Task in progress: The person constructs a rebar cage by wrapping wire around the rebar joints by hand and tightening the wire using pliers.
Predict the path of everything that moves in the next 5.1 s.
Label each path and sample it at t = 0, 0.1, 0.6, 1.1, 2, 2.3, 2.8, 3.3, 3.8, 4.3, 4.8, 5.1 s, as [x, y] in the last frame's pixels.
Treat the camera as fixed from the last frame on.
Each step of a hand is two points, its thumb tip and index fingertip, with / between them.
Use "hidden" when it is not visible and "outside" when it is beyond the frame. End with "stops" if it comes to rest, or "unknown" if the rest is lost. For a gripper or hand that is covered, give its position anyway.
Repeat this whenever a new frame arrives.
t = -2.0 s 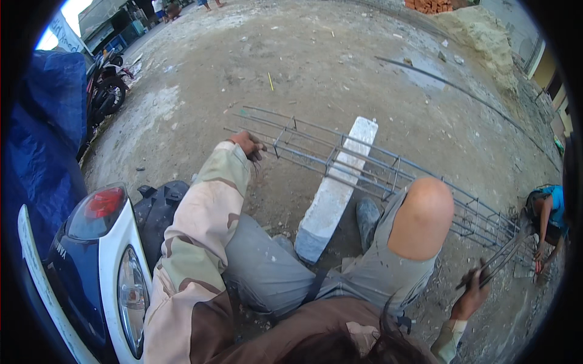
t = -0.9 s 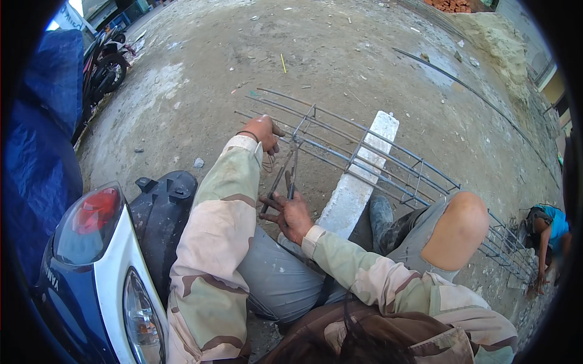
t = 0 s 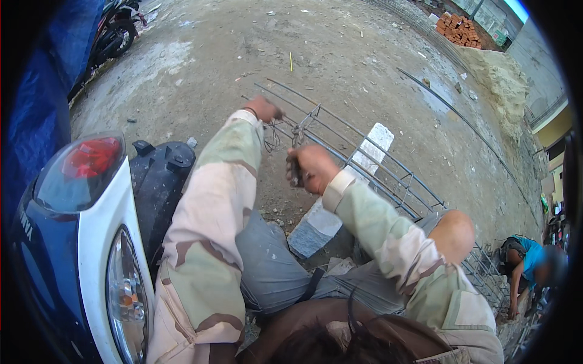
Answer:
long-handled steel pliers: [296, 155] [306, 148] [324, 139] [322, 104] [319, 107] [306, 109] [319, 103] [329, 109] [314, 107] [316, 106] [299, 110] [307, 111]
coil of thin tie wire: [272, 137] [279, 132] [290, 117] [305, 99] [303, 109] [305, 117] [308, 129] [313, 133] [295, 111] [309, 100] [314, 118] [316, 129]
left hand: [275, 117]/[271, 119] [262, 114]/[267, 122] [314, 136]/[313, 133] [285, 138]/[281, 139] [300, 131]/[300, 125] [300, 131]/[300, 125] [299, 131]/[299, 124] [302, 131]/[301, 125] [302, 130]/[301, 124] [307, 135]/[302, 130] stops
right hand: [289, 151]/[289, 157] [297, 143]/[296, 146] [333, 150]/[339, 145] [334, 88]/[340, 87] [343, 99]/[336, 96] [320, 107]/[325, 97] [321, 94]/[342, 95] [349, 110]/[356, 104] [329, 100]/[334, 90] [324, 96]/[343, 88] [325, 100]/[321, 93] [330, 98]/[327, 97]

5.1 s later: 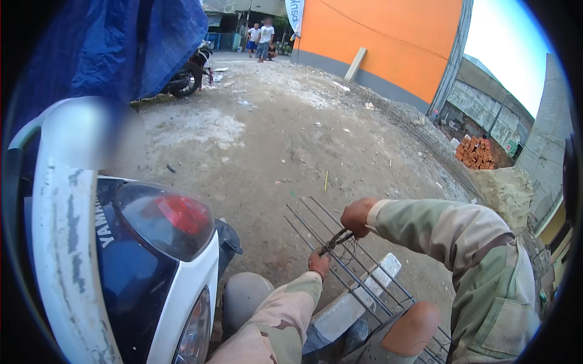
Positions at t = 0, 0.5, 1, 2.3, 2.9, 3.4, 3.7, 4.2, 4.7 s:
long-handled steel pliers: [341, 237] [339, 234] [359, 262] [401, 232] [404, 239] [358, 278] [399, 252] [391, 270] [392, 269]
coil of thin tie wire: [344, 253] [344, 248] hidden [368, 230] [367, 234] [360, 263] [357, 277] [351, 297] [356, 281]
left hand: [328, 253]/[323, 247] [324, 251]/[320, 244] [325, 245]/[319, 252] [354, 212]/[358, 209] [343, 210]/[342, 211] [307, 217]/[310, 215] [322, 234]/[320, 236] [347, 282]/[345, 284] [351, 276]/[348, 267]
right hand: [362, 231]/[360, 229] [348, 227]/[351, 220] [356, 264]/[360, 272] [410, 236]/[399, 252] [411, 252]/[403, 269] [377, 296]/[364, 299] [400, 265]/[402, 258] [396, 266]/[396, 260] [363, 270]/[360, 272]

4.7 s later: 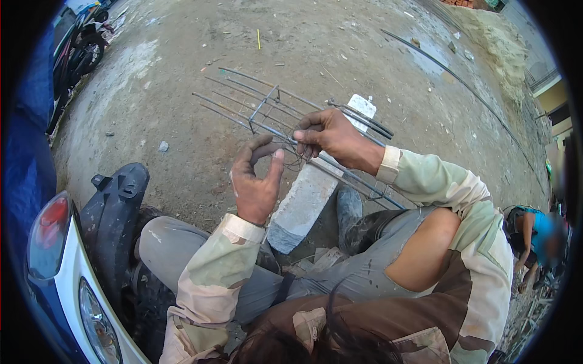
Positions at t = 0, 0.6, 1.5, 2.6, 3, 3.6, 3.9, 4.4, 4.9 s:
coil of thin tie wire: [291, 158] [275, 157] [300, 182] [311, 167] [315, 169] [314, 169] [318, 170] [317, 173] [313, 179]
left hand: [278, 154]/[272, 142] [268, 142]/[260, 121] [278, 164]/[275, 156] [298, 160]/[302, 159] [306, 156]/[311, 158] [305, 158]/[309, 157] [312, 160]/[313, 161] [311, 158]/[303, 154] [304, 170]/[303, 162]
right hand: [296, 139]/[296, 141] [283, 133]/[281, 143] [301, 171]/[306, 175] [315, 139]/[318, 137] [316, 151]/[317, 148] [330, 163]/[315, 153] [332, 164]/[315, 152] [318, 162]/[317, 148] [321, 163]/[322, 146]

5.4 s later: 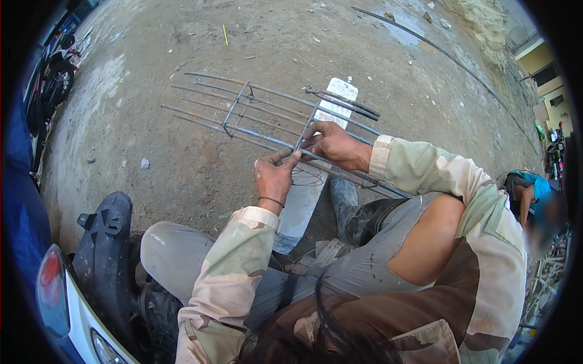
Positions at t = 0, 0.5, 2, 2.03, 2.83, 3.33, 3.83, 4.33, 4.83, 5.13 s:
left hand: [299, 154]/[291, 154] [297, 156]/[291, 155] [297, 157]/[294, 155] [296, 158]/[292, 156] [311, 145]/[292, 148] [338, 145]/[331, 149] [340, 186]/[332, 165] [294, 160]/[300, 157] [291, 149]/[300, 150] [288, 157]/[297, 158]
right hand: [312, 152]/[304, 139] [312, 148]/[307, 134] [324, 167]/[311, 137] [323, 167]/[310, 137] [317, 206]/[296, 182] [331, 218]/[315, 215] [313, 158]/[315, 150] [311, 149]/[313, 147] [315, 151]/[311, 149] [314, 164]/[308, 161]

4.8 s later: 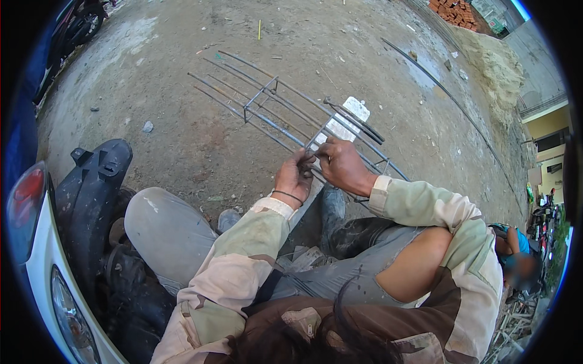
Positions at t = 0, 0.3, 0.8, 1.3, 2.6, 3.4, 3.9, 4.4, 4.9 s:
long-handled steel pliers: [355, 120] [355, 120] [355, 120] [348, 117] [315, 197] [294, 191] [301, 204] [346, 165] [349, 133]
coil of thin tie wire: [312, 169] [308, 181] [291, 187] [283, 173] [284, 172] [267, 174] hidden hidden hidden
left hand: [300, 149]/[307, 152] [295, 155]/[302, 159] [297, 165]/[304, 163] [279, 159]/[279, 152] [286, 152]/[282, 154] [300, 167]/[281, 174] [309, 150]/[332, 174] [328, 141]/[344, 143] [313, 158]/[325, 170]
right hand: [323, 155]/[319, 152] [318, 167]/[313, 163] [327, 164]/[320, 164] [358, 130]/[363, 117] [314, 219]/[313, 200] [276, 203]/[280, 213] [301, 198]/[293, 204] [357, 173]/[373, 176] [364, 128]/[392, 135]

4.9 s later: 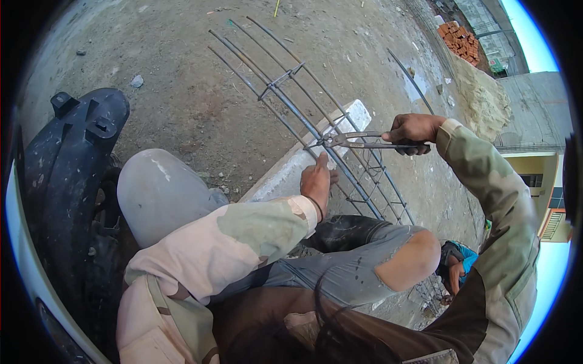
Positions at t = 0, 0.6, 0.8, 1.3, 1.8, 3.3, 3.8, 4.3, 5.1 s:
long-handled steel pliers: [369, 140] [371, 158] [366, 142] [355, 120] [357, 164] [366, 161] [356, 121] [343, 188] [360, 183]
coil of thin tie wire: hidden hidden hidden [382, 140] [340, 124] hidden [343, 106] hidden hidden
left hand: [322, 152]/[326, 165] [344, 135]/[354, 135] [337, 131]/[349, 135] [296, 151]/[288, 149] [318, 146]/[318, 139] [341, 134]/[353, 140] [333, 159]/[345, 174] [347, 146]/[352, 158] [337, 144]/[347, 148]
right hand: [382, 138]/[405, 152] [394, 168]/[401, 164] [390, 141]/[399, 142] [376, 98]/[380, 97] [366, 176]/[383, 193] [383, 180]/[396, 181] [373, 116]/[388, 106] [344, 193]/[345, 212] [366, 197]/[379, 198]

